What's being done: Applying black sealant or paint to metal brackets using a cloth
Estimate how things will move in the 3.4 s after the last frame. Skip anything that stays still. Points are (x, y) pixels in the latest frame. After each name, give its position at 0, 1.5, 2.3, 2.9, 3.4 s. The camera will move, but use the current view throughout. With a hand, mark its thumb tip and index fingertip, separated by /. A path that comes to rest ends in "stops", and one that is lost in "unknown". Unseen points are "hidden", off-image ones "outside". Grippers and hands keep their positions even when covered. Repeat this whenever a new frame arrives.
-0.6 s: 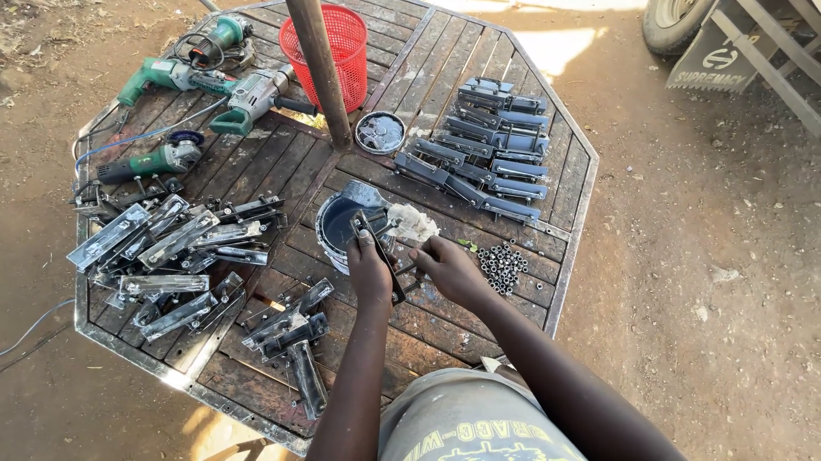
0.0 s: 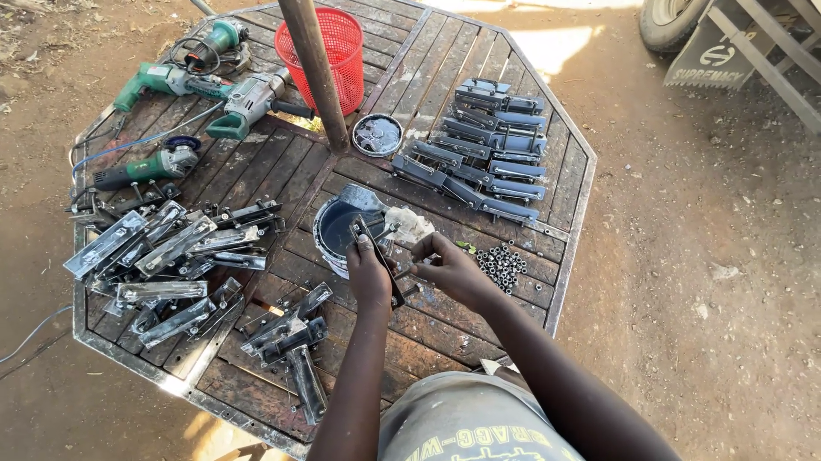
black metal bracket with bolts: (378, 261) (381, 261) (379, 261) (388, 263) (415, 274)
left hand: (360, 238)/(375, 241) (362, 237)/(375, 240) (361, 238)/(375, 243) (372, 238)/(383, 243) (418, 241)/(426, 244)
right hand: (410, 270)/(415, 258) (419, 258)/(422, 265) (420, 265)/(421, 256) (421, 268)/(424, 266) (431, 237)/(433, 248)

